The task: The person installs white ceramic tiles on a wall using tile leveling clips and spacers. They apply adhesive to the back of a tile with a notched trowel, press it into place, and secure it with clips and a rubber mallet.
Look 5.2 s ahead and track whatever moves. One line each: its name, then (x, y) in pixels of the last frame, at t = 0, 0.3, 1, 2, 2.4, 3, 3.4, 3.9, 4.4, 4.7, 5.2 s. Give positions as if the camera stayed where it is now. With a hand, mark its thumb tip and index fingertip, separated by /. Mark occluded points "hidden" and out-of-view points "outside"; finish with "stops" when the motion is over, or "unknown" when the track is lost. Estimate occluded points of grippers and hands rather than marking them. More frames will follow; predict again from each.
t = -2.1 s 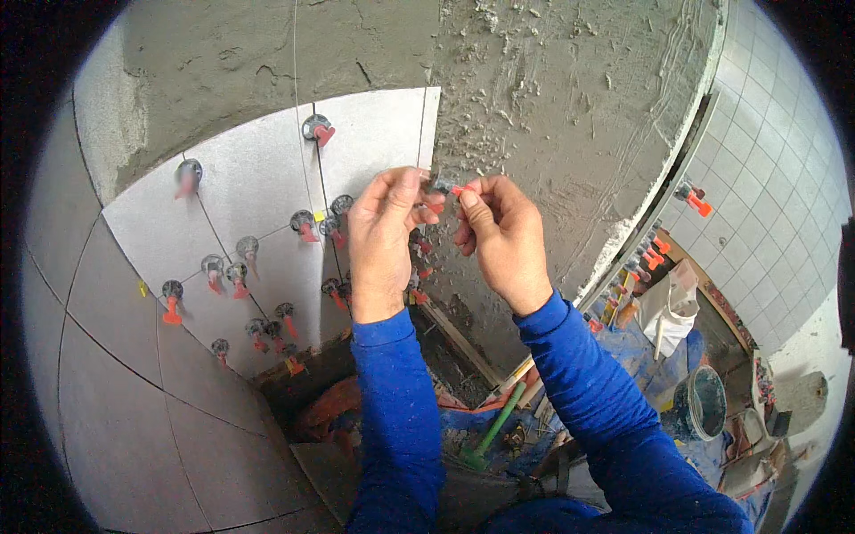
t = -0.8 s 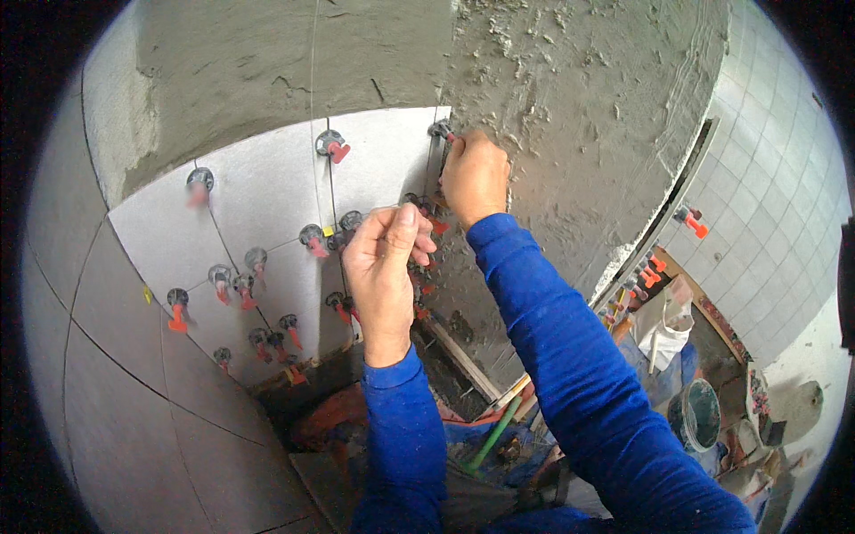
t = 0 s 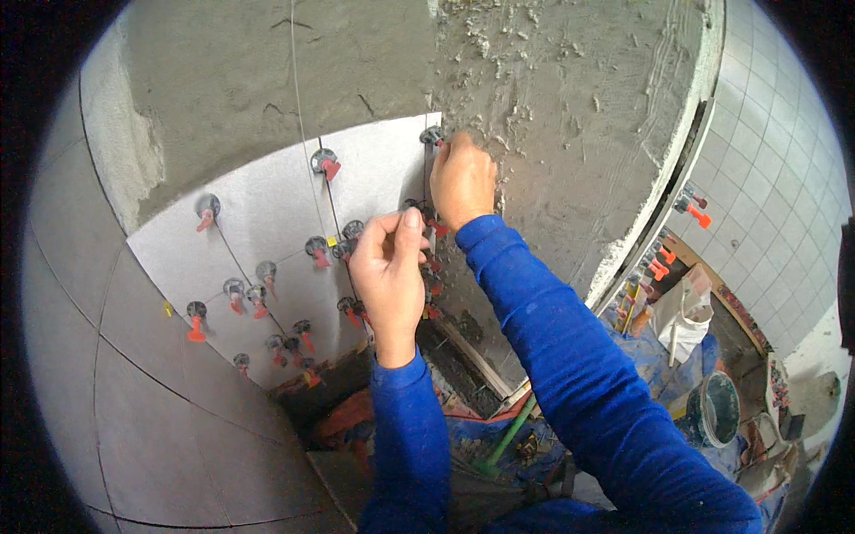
tile leveling clip with grey base and red handle: (434, 138) (432, 137) (423, 134) (416, 131) (424, 130) (415, 132) (423, 137) (418, 135) (413, 135) stops
left hand: (410, 214)/(416, 222) (418, 109)/(413, 107) (413, 114)/(403, 112) (406, 114)/(394, 109) (406, 115)/(399, 111) (406, 114)/(395, 111) (403, 116)/(394, 112) (402, 117)/(392, 113) (388, 134)/(397, 160) (403, 130)/(416, 141) (398, 143)/(405, 138)
right hand: (444, 146)/(450, 155) (439, 149)/(442, 156) (427, 142)/(428, 152) (417, 141)/(419, 150) (430, 139)/(430, 143) (426, 133)/(423, 131) (422, 153)/(433, 155) (418, 136)/(398, 151) (408, 141)/(392, 149) (406, 140)/(389, 148) (411, 142)/(394, 154)

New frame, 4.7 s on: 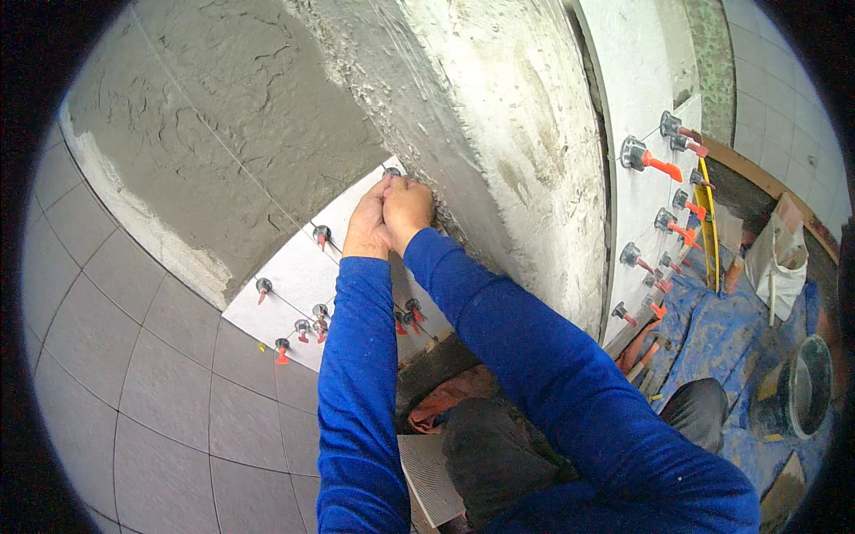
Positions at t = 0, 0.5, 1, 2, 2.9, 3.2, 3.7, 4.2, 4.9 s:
left hand: (389, 172)/(401, 178) (390, 183)/(397, 174) (392, 172)/(401, 176) (393, 189)/(383, 187) (391, 190)/(391, 172) (384, 194)/(384, 185) (395, 175)/(414, 172) (395, 173)/(411, 169) (396, 166)/(411, 169)
right hand: (392, 180)/(385, 190) (397, 179)/(393, 192) (399, 176)/(391, 187) (403, 178)/(396, 191) (401, 178)/(395, 189) (404, 174)/(398, 189) (410, 171)/(408, 185) (406, 170)/(406, 181) (403, 174)/(406, 182)

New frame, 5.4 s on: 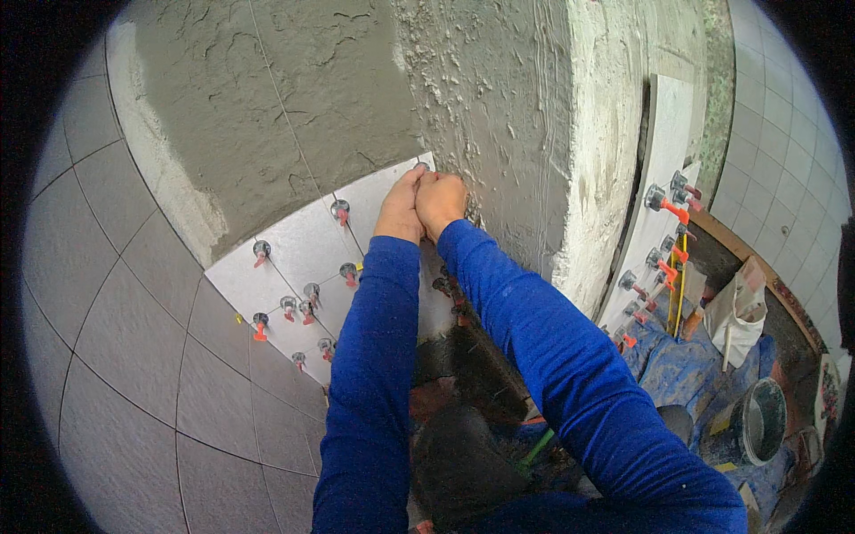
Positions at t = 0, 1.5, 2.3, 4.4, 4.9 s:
left hand: (421, 162)/(434, 171) (412, 154)/(402, 151) (409, 165)/(424, 179) (390, 167)/(402, 156) (437, 313)/(441, 328)
right hand: (426, 173)/(425, 184) (416, 170)/(416, 185) (418, 170)/(409, 187) (534, 444)/(538, 439) (547, 443)/(549, 437)

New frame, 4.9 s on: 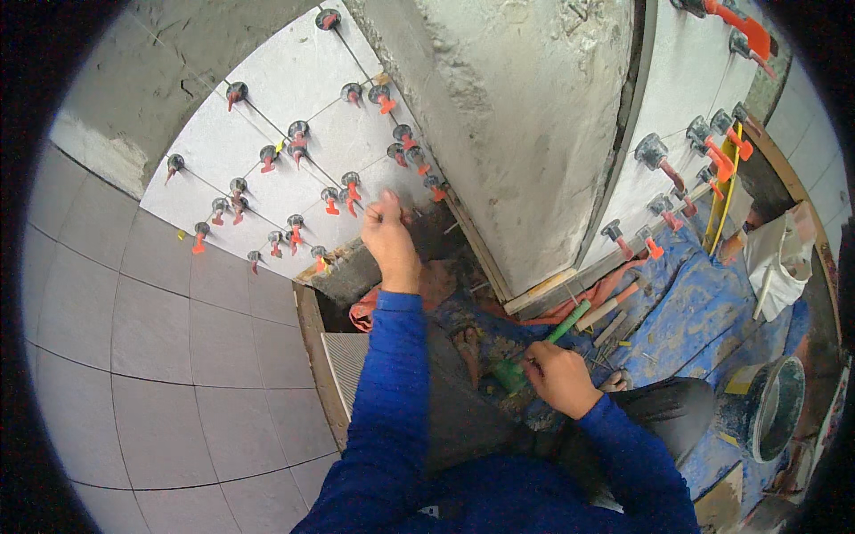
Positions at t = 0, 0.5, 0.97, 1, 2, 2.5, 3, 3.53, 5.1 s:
left hand: (387, 188)/(396, 207) (326, 73)/(291, 94) (285, 12)/(223, 11) (283, 13)/(224, 11) (351, 133)/(344, 124) (551, 309)/(550, 306) (722, 341)/(725, 335) (744, 391)/(741, 388) unknown
right hand: (529, 365)/(533, 358) (532, 365)/(536, 357) (532, 357)/(539, 349) (532, 357)/(538, 349) (500, 348)/(508, 337) (764, 353)/(765, 350) (759, 417)/(762, 419) (748, 418)/(749, 422) (764, 386)/(771, 388)

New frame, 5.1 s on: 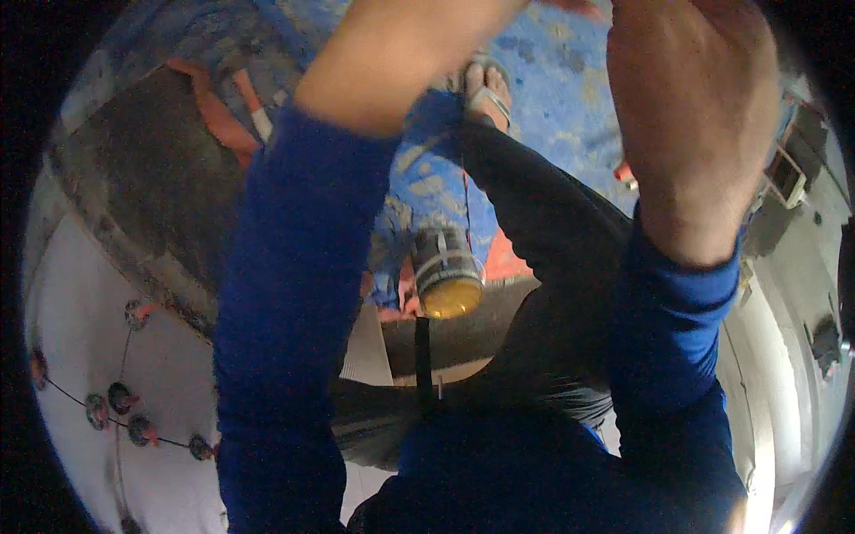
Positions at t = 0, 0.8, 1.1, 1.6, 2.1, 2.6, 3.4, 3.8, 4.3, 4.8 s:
tile leveling clip with grey base and orange handle: hidden outside outside (192, 511) (211, 502) (229, 496) (237, 492) (241, 523) (237, 503) (189, 509)
right hand: outside outside outside/(303, 533) (195, 506)/(189, 505) (215, 505)/(207, 501) (238, 497)/(227, 502) (242, 502)/(245, 513) (247, 522)/(245, 527) (242, 512)/(234, 502) (193, 511)/(184, 503)

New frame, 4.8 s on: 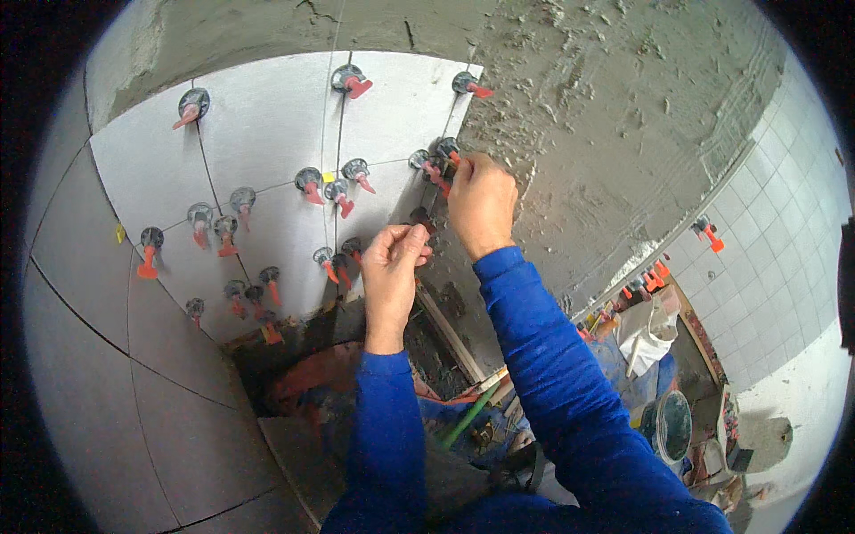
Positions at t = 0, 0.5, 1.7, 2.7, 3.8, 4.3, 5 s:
tile leveling clip with grey base and orange handle: (450, 151) (454, 153) (444, 144) (439, 151) (410, 147) stops
left hand: (419, 227)/(422, 233) (428, 230)/(426, 238) (431, 231)/(432, 238) (401, 218)/(403, 227) (423, 149)/(422, 144) (420, 148)/(426, 139) (418, 144)/(424, 136)
right hand: (463, 162)/(465, 167) (467, 162)/(469, 169) (456, 156)/(459, 159) (449, 159)/(430, 166) (410, 157)/(395, 160) (411, 151)/(396, 156) (408, 151)/(393, 158)

